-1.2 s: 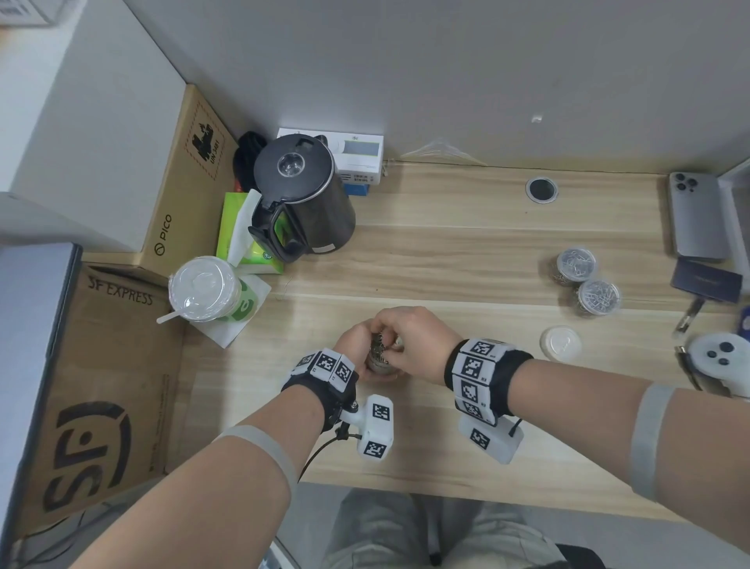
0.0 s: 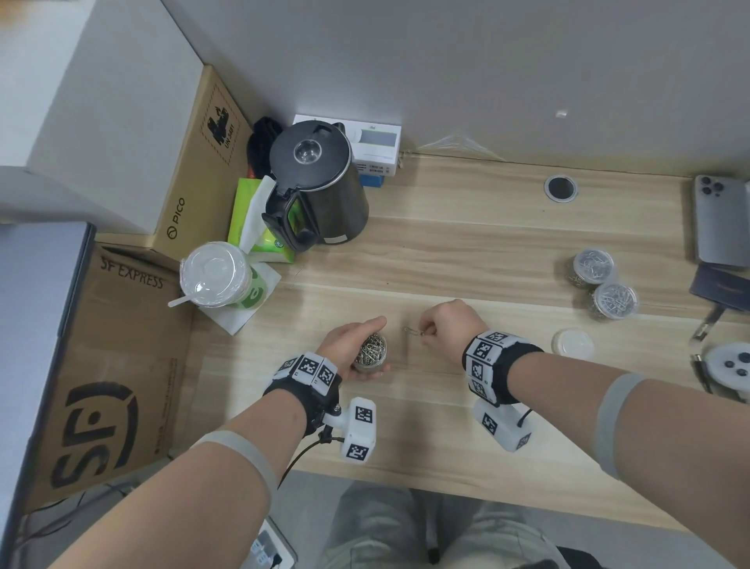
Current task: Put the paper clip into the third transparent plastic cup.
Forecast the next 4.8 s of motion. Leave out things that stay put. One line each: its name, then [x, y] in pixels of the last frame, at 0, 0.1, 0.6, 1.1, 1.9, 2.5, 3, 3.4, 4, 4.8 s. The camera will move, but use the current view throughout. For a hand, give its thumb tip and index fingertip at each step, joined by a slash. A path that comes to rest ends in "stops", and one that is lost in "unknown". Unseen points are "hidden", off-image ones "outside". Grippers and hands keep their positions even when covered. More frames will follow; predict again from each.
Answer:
small transparent plastic cup of paper clips: [371, 352] [368, 351] [360, 348] [361, 346] [366, 344] [392, 336] [469, 318] [480, 301] [513, 298] [557, 293]
round translucent plastic lid: [574, 345] [574, 345] [574, 345] [574, 345] [574, 345] [574, 345] [563, 315] [552, 285] hidden hidden
left hand: [387, 320]/[382, 336] [383, 319]/[377, 333] [373, 312]/[372, 333] [374, 309]/[376, 334] [373, 304]/[376, 330] [395, 303]/[403, 312] [498, 289]/[484, 302] [477, 264]/[500, 292] [498, 303]/[510, 303] [508, 290]/[492, 303]
right hand: [427, 335]/[421, 333] [431, 326]/[425, 323] [400, 328]/[404, 312] [407, 331]/[398, 313] [416, 323]/[411, 306] [395, 335]/[386, 315] [566, 352]/[566, 319] [535, 305]/[535, 264] [491, 308]/[516, 312] [575, 307]/[564, 282]

